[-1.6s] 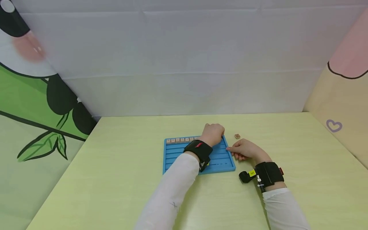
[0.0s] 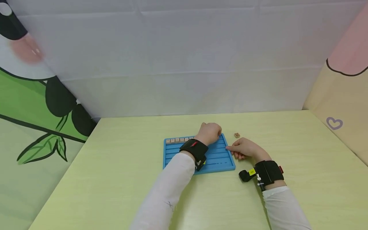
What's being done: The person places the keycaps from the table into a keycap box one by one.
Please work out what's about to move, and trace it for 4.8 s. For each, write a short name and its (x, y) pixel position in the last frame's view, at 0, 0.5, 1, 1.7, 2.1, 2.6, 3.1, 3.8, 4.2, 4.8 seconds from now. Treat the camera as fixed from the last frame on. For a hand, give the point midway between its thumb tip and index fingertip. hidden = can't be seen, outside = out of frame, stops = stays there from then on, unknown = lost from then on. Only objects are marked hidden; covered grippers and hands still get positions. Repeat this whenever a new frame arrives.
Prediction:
small pinkish-beige keycap: (237, 135) (237, 135) (237, 135) (237, 136) (234, 136) (231, 136) hidden hidden hidden (187, 135)
left hand: (214, 135) (219, 129) (227, 132) (230, 138) (228, 138) (227, 134) (225, 141) (222, 133) (207, 132) (185, 135)

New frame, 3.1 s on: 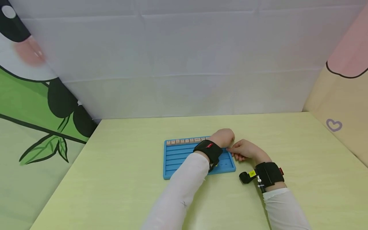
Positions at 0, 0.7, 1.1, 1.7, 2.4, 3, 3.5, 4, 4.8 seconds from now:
small pinkish-beige keycap: hidden hidden hidden (187, 136) (176, 138) (165, 131) (167, 130) (169, 130) (174, 129)
left hand: (225, 142) (223, 134) (208, 134) (185, 136) (174, 136) (166, 132) (165, 128) (168, 129) (171, 131)

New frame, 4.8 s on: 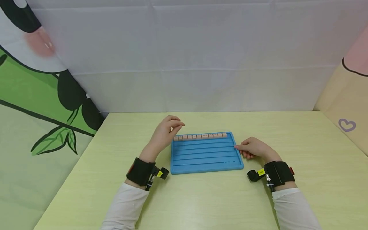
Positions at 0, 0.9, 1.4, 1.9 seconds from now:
small pinkish-beige keycap: (182, 125) (171, 131) (176, 140) hidden
left hand: (179, 127) (168, 130) (173, 140) (172, 143)

